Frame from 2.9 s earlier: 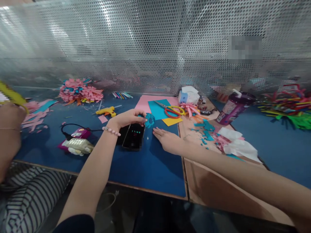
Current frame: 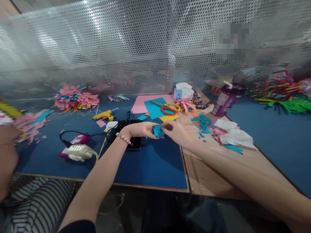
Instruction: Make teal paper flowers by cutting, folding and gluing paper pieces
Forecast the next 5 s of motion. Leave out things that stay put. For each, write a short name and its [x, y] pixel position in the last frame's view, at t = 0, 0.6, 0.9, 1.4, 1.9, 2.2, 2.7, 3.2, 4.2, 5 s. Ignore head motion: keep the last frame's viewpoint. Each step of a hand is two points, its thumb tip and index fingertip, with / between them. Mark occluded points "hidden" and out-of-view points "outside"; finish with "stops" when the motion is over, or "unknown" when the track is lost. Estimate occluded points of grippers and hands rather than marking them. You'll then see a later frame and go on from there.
teal fringed paper flower: [160, 133] [167, 128] stops
small teal paper piece: [156, 129] [156, 129] [154, 127] [152, 124] [152, 120] [153, 118] [153, 113] [157, 114] [155, 113] [151, 107]
large scissors with red and yellow handles: [167, 107] [167, 107] [167, 107] [163, 106] [167, 109] [172, 121] [182, 124] [188, 112] [182, 125] hidden
left hand: [158, 140]/[167, 129] [155, 132]/[162, 125] [156, 127]/[157, 124] [155, 125]/[156, 123] [155, 123]/[153, 120] [157, 121]/[155, 116] [157, 114]/[155, 114] [162, 114]/[160, 116] [162, 112]/[159, 115] [155, 107]/[158, 115]
right hand: [163, 129]/[161, 127] [170, 125]/[169, 125] [168, 110]/[168, 109] [168, 107]/[169, 105] [171, 113]/[169, 111] [176, 126]/[176, 121] [182, 121]/[182, 121] [187, 119]/[186, 120] [185, 116]/[181, 128] unknown

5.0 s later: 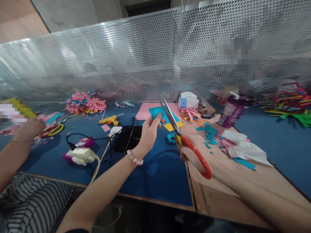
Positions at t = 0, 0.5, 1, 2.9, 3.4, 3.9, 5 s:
left hand: [160, 114]/[162, 122] [154, 112]/[157, 126] [154, 112]/[154, 128] [158, 113]/[156, 129] [158, 113]/[156, 128] [158, 113]/[156, 129] [158, 113]/[157, 125]

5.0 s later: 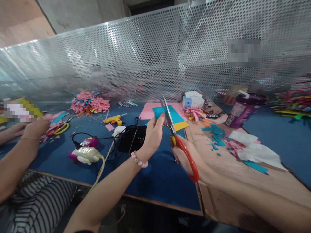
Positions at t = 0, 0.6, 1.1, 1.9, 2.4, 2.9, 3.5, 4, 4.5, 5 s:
small teal paper piece: [159, 113] [159, 113] [158, 112] [158, 112] [157, 111] [156, 111] [154, 110] [152, 109] stops
left hand: [165, 113]/[163, 125] [164, 112]/[163, 124] [162, 112]/[164, 123] [161, 111]/[162, 121] [161, 110]/[158, 121] [158, 110]/[160, 120] [158, 109]/[159, 119] [155, 108]/[156, 119] [155, 108]/[155, 118] [155, 108]/[157, 114]
right hand: [174, 150]/[174, 149] [174, 149]/[174, 148] [172, 144]/[175, 149] [172, 143]/[178, 150] [172, 143]/[177, 151] [170, 143]/[173, 149] [171, 144]/[176, 150] [171, 145]/[178, 151] [172, 146]/[178, 152] [171, 149]/[178, 154]

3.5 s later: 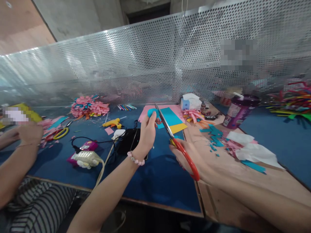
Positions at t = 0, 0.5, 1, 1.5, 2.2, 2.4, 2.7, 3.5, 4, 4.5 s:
large scissors with red and yellow handles: [173, 139] [173, 140] [173, 141] [174, 142] [174, 144] [174, 144] [174, 144] [175, 144] [175, 145] [180, 143]
left hand: [156, 112]/[157, 122] [153, 111]/[154, 121] [153, 111]/[153, 120] [153, 111]/[155, 116] [153, 111]/[155, 116] [153, 111]/[154, 116] [152, 111]/[154, 116] [152, 110]/[153, 115] [153, 111]/[152, 118] [150, 111]/[149, 115]
right hand: [170, 146]/[174, 151] [170, 147]/[177, 153] [170, 148]/[177, 154] [170, 151]/[177, 155] [170, 153]/[177, 157] [170, 153]/[176, 157] [170, 153]/[176, 157] [170, 156]/[176, 158] [171, 155]/[177, 158] [172, 151]/[180, 157]

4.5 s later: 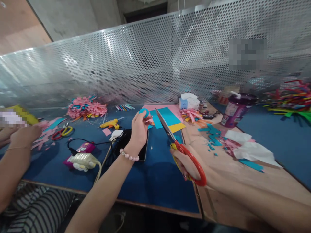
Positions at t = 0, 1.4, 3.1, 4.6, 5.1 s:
small teal paper piece: [144, 113] [148, 116] [155, 120] [162, 124] [170, 128]
large scissors with red and yellow handles: [176, 144] hidden [163, 127] [189, 134] hidden
left hand: [147, 111]/[146, 115] [152, 116]/[151, 119] [158, 118]/[158, 122] [167, 124]/[165, 127] [174, 126]/[170, 129]

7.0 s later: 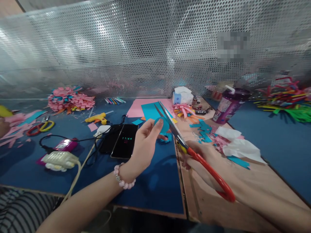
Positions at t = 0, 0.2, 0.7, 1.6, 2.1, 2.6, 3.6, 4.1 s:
small teal paper piece: [162, 126] [163, 126] [163, 126] [160, 125] [159, 126] [158, 126] [152, 122] [128, 113]
large scissors with red and yellow handles: [186, 148] [186, 148] [186, 148] [186, 148] [187, 149] hidden hidden [165, 117]
left hand: [162, 121]/[160, 131] [163, 122]/[161, 132] [164, 122]/[163, 130] [163, 121]/[163, 127] [163, 122]/[163, 126] [162, 121]/[162, 126] [158, 118]/[158, 123] [129, 111]/[129, 111]
right hand: [171, 130]/[171, 129] [173, 136]/[174, 132] [173, 136]/[175, 136] [172, 129]/[173, 129] [186, 149]/[184, 151] unknown

